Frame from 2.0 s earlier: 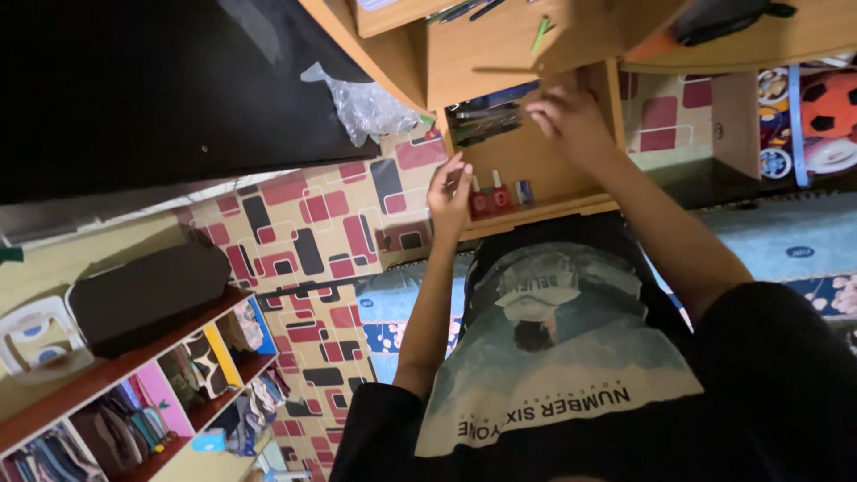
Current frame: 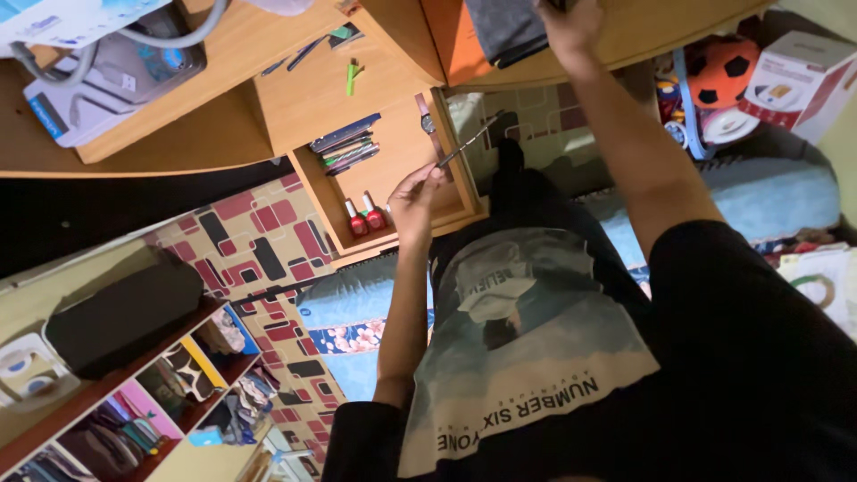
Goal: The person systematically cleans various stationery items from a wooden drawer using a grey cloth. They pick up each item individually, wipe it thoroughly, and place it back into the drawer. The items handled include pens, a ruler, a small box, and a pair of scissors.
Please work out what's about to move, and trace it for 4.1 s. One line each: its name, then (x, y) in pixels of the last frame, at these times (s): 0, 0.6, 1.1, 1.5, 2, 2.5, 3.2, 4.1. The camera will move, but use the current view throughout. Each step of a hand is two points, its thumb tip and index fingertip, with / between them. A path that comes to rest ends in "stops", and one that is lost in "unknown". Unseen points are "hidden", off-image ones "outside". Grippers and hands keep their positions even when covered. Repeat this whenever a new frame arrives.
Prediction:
thin black pen: (467, 142) (469, 124) (498, 100) (497, 112) (480, 144) (475, 154) (438, 200) (373, 216)
grey cloth with black trim: hidden (531, 45) (490, 128) (475, 129) (486, 124) (505, 104) (496, 40) (433, 75)
left hand: (435, 174)/(434, 164) (440, 165)/(441, 155) (467, 154)/(466, 140) (469, 173)/(469, 162) (462, 175)/(461, 163) (463, 186)/(462, 176) (416, 226)/(413, 219) (365, 226)/(364, 218)

